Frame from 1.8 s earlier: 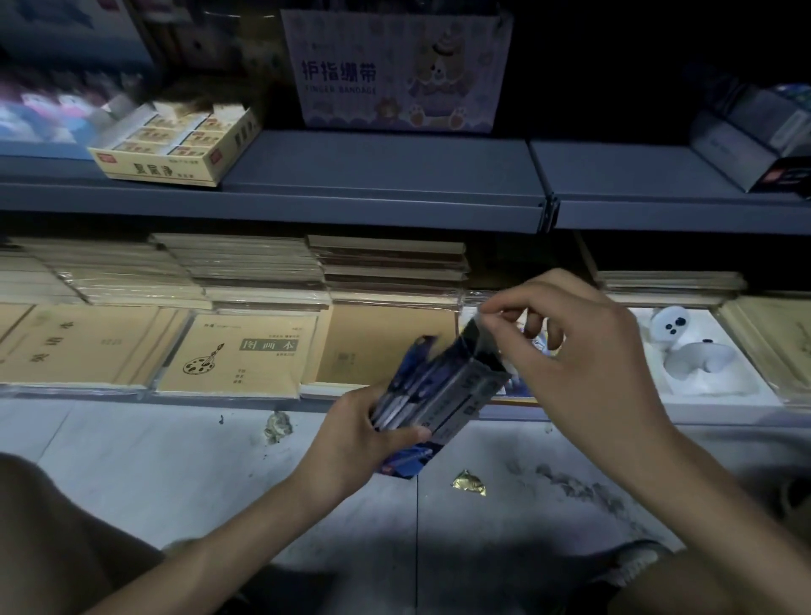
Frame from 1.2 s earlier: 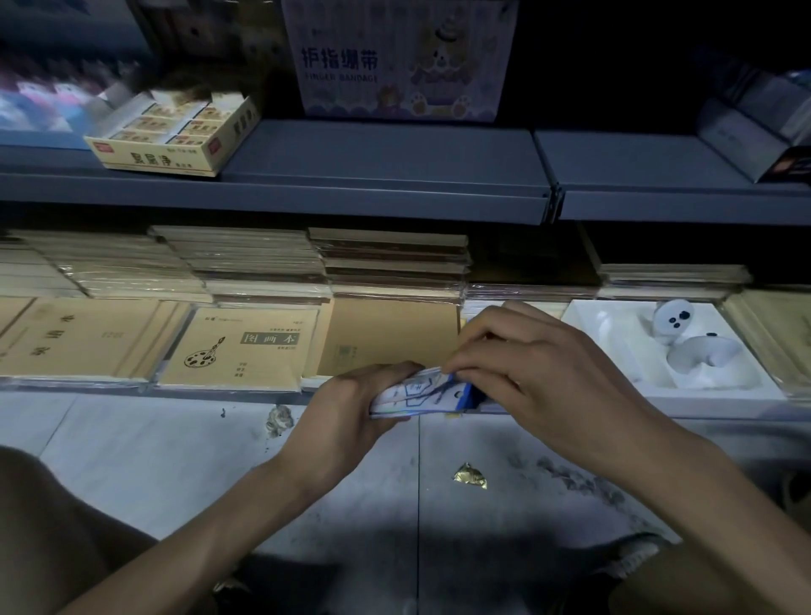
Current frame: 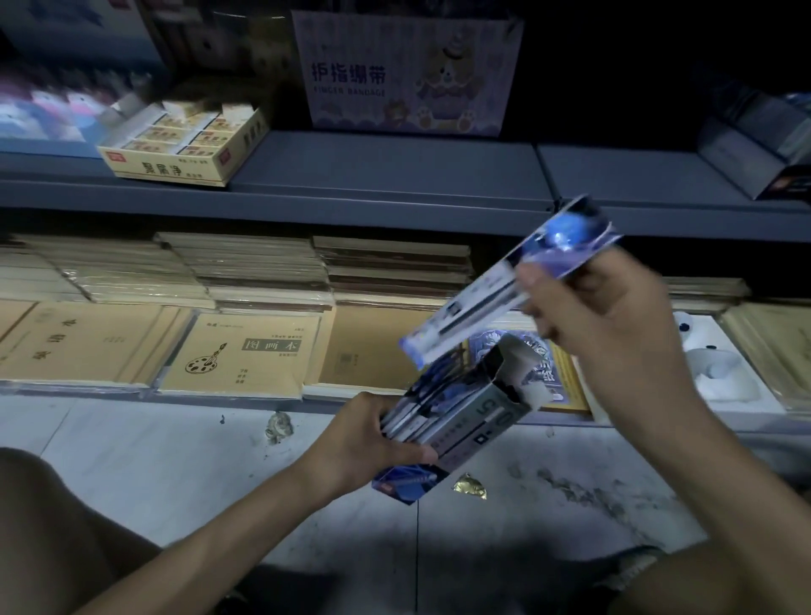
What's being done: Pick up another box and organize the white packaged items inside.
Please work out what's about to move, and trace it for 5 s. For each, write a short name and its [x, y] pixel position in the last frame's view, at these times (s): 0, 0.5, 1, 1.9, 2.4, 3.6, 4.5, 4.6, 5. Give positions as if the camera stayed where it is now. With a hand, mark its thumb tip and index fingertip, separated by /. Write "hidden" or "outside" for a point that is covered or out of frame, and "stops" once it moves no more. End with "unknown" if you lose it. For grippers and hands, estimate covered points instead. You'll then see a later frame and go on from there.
dark blue pen refill box: [466, 429] [434, 357] [440, 336] [448, 330] [455, 337] [467, 342] [449, 398] [452, 403] [455, 404]
bunch of white and blue refill packets: [422, 398] [377, 357] [389, 351] [393, 351] [407, 357] [418, 365] [426, 390] [426, 393] [429, 386]
white and blue pen refill packet: [507, 284] [632, 258] [558, 287] [512, 307] [516, 306] hidden hidden hidden hidden
left hand: [437, 453]/[430, 425] [412, 401]/[407, 380] [397, 378]/[396, 339] [400, 380]/[396, 338] [413, 388]/[404, 347] [422, 392]/[416, 354] [419, 409]/[431, 370] [422, 413]/[434, 376] [418, 424]/[422, 392]
right hand: [522, 274]/[524, 275] [668, 240]/[645, 264] [613, 267]/[602, 229] [525, 302]/[540, 289] [504, 296]/[527, 353] [509, 344]/[489, 348] [466, 386]/[450, 378] [468, 384]/[451, 380] [506, 332]/[496, 329]

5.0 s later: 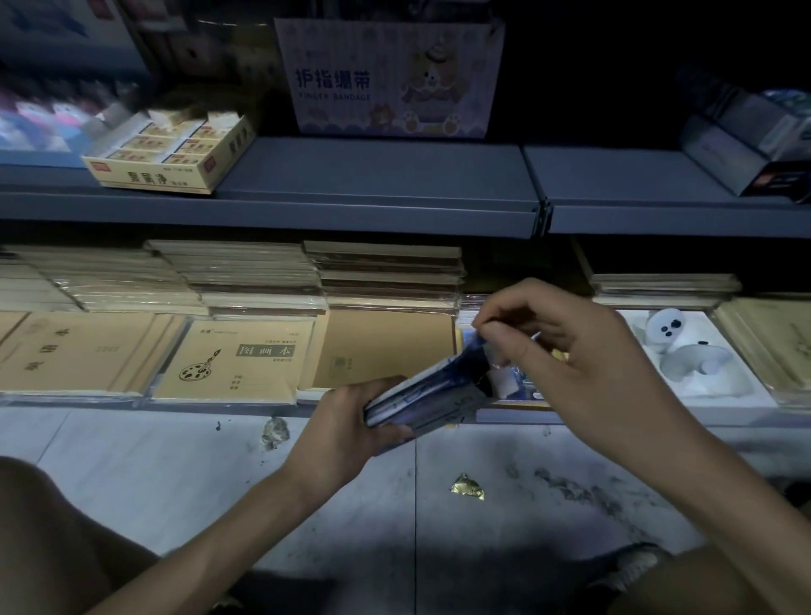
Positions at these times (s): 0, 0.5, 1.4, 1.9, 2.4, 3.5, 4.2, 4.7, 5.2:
dark blue pen refill box: [446, 406] [478, 447] [452, 402] [434, 349] [438, 328] [434, 321] [446, 334] [442, 325] [450, 335]
bunch of white and blue refill packets: [418, 389] [440, 418] [410, 390] [391, 373] [389, 369] [389, 365] [396, 370] [392, 367] [402, 375]
white and blue pen refill packet: hidden [438, 368] [514, 272] [602, 274] [602, 277] [560, 280] [559, 283] [561, 285] [504, 308]
left hand: [410, 427]/[413, 395] [442, 466]/[436, 429] [427, 429]/[428, 389] [408, 399]/[400, 341] [397, 391]/[399, 342] [387, 388]/[390, 338] [393, 394]/[400, 348] [380, 395]/[392, 340] [399, 402]/[398, 352]
right hand: [490, 334]/[480, 331] [449, 359]/[450, 332] [526, 272]/[538, 263] [610, 264]/[597, 293] [607, 265]/[586, 302] [588, 267]/[578, 305] [587, 261]/[587, 291] [589, 263]/[587, 296] [493, 315]/[506, 326]

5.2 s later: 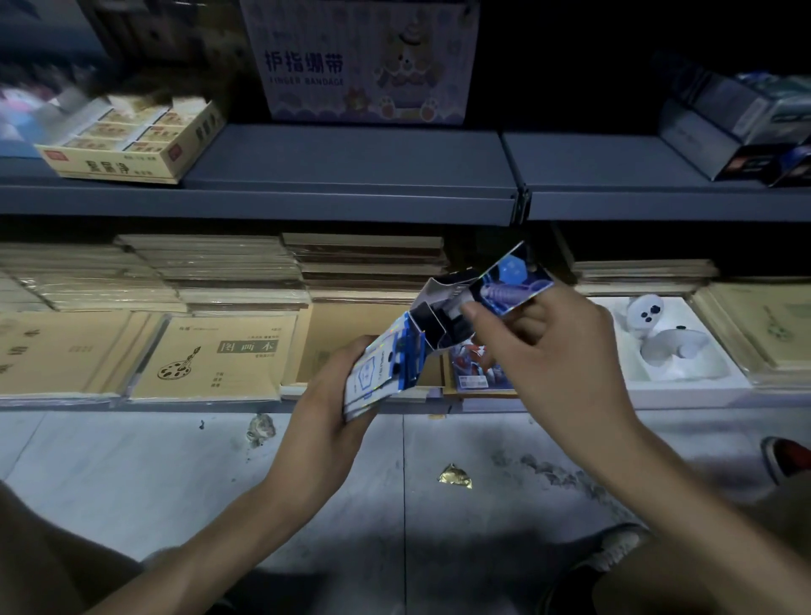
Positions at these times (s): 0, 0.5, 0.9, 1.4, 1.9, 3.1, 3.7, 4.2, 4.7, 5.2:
dark blue pen refill box: [431, 325] [436, 326] [437, 327] [443, 327] [442, 328] [444, 325] [426, 413] [440, 411] [402, 342] [419, 314]
bunch of white and blue refill packets: [383, 366] [389, 370] [390, 372] [395, 369] [393, 364] [400, 368] [400, 377] [405, 391] [364, 347] [372, 347]
white and blue pen refill packet: [482, 295] [467, 304] [456, 316] hidden hidden hidden hidden hidden hidden hidden
white and blue pen refill packet: hidden hidden hidden hidden hidden hidden hidden [415, 354] [570, 243] [569, 254]
left hand: [380, 393]/[378, 344] [393, 393]/[392, 344] [392, 395]/[392, 345] [400, 391]/[402, 343] [379, 391]/[385, 352] [379, 398]/[387, 350] [402, 422]/[407, 393] [414, 430]/[415, 396] [385, 377]/[378, 334] [378, 371]/[374, 319]
right hand: [470, 303]/[484, 314] [468, 302]/[482, 328] [466, 309]/[470, 321] [462, 324]/[462, 332] [487, 307]/[495, 314] [472, 346]/[446, 345] [420, 350]/[437, 276] [424, 343]/[425, 338] [620, 217]/[616, 230] [626, 228]/[642, 245]

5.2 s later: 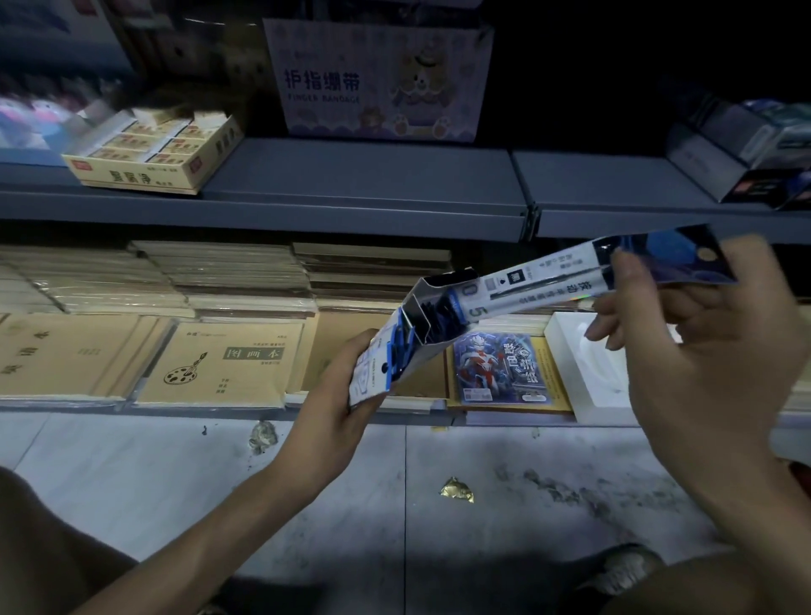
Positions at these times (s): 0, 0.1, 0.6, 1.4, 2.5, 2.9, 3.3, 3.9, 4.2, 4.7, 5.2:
dark blue pen refill box: [427, 327] [427, 328] [435, 328] [447, 336] [450, 335] [455, 344] [460, 348] [454, 352] [464, 343] [465, 333] [422, 408]
bunch of white and blue refill packets: [380, 359] [380, 360] [388, 367] [403, 382] [402, 373] [407, 378] [412, 391] [409, 379] [413, 386] [414, 373] [396, 397]
white and blue pen refill packet: [580, 274] [562, 283] [524, 304] [475, 326] hidden hidden hidden hidden hidden hidden hidden
white and blue pen refill packet: hidden hidden hidden hidden hidden hidden hidden [421, 400] [430, 412] [436, 408] [451, 372]
left hand: [386, 383]/[383, 331] [386, 382]/[384, 331] [391, 382]/[398, 344] [404, 401]/[415, 356] [398, 399]/[403, 349] [397, 406]/[404, 363] [393, 416]/[403, 372] [397, 415]/[396, 374] [410, 423]/[417, 387] [405, 416]/[409, 372] [399, 419]/[409, 378]
right hand: [636, 251]/[652, 268] [624, 262]/[626, 264] [570, 288]/[581, 296] [465, 336]/[491, 379] [475, 360]/[441, 362] [483, 352]/[466, 332] [463, 407]/[437, 402] [470, 385]/[458, 386] [435, 426]/[430, 396] [435, 410]/[415, 388] [459, 373]/[442, 364]

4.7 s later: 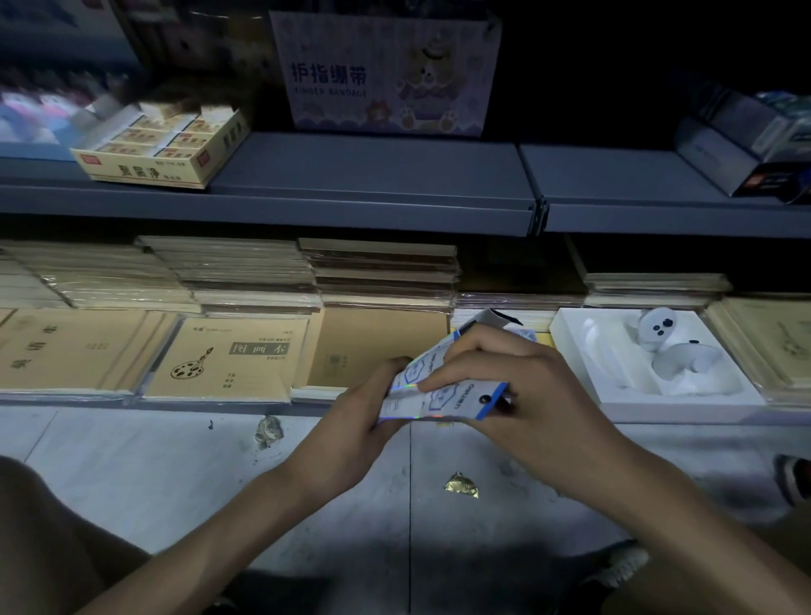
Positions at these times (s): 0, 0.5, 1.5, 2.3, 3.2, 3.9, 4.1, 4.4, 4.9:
dark blue pen refill box: [471, 327] [429, 402] [421, 328] [429, 323] [451, 328] [457, 338] [461, 339] [461, 334] [464, 344]
bunch of white and blue refill packets: [421, 368] [402, 391] [380, 356] [386, 367] [410, 377] [411, 385] [413, 386] [414, 381] [416, 392]
white and blue pen refill packet: [444, 402] [460, 365] [562, 267] [520, 298] [482, 318] hidden hidden hidden hidden
left hand: [412, 410]/[415, 366] [406, 413]/[416, 373] [389, 379]/[383, 328] [378, 382]/[396, 347] [405, 395]/[413, 346] [401, 403]/[414, 353] [404, 404]/[418, 355] [411, 399]/[422, 350] [408, 405]/[431, 364]
right hand: [443, 404]/[423, 381] [468, 366]/[451, 357] [572, 264]/[566, 305] [534, 296]/[531, 324] [481, 325]/[487, 379] [466, 366]/[499, 402] [462, 366]/[495, 397] [482, 356]/[503, 399] [464, 385]/[445, 396]

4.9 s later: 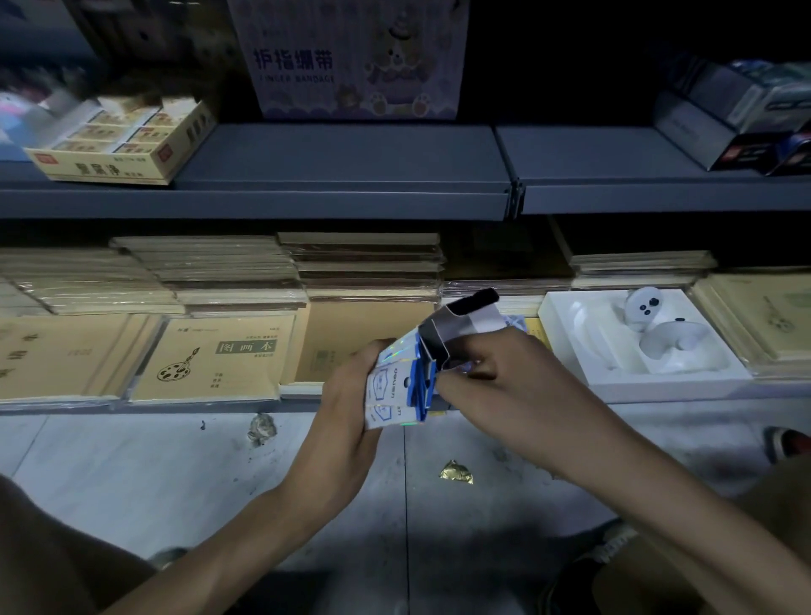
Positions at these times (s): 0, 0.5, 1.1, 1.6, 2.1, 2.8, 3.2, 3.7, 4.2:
dark blue pen refill box: [444, 332] [439, 321] [446, 323] [439, 347] [440, 413] [452, 439] [450, 416] [457, 405] [421, 324]
bunch of white and blue refill packets: [397, 383] [394, 370] [404, 371] [407, 388] [402, 400] [411, 429] [419, 410] [420, 402] [381, 369]
white and blue pen refill packet: hidden hidden hidden hidden hidden [426, 397] [444, 350] [490, 275] [597, 247]
left hand: [391, 397]/[409, 355] [397, 392]/[396, 336] [390, 402]/[395, 351] [372, 417]/[390, 359] [411, 424]/[417, 380] [428, 440]/[441, 400] [421, 432]/[428, 380] [421, 431]/[423, 385] [384, 393]/[381, 348]
right hand: [439, 374]/[423, 386] [471, 354]/[436, 355] [461, 355]/[448, 346] [467, 389]/[451, 395] [467, 346]/[447, 345] [430, 397]/[418, 386] [454, 348]/[446, 348] [496, 272]/[496, 267] [618, 230]/[621, 254]

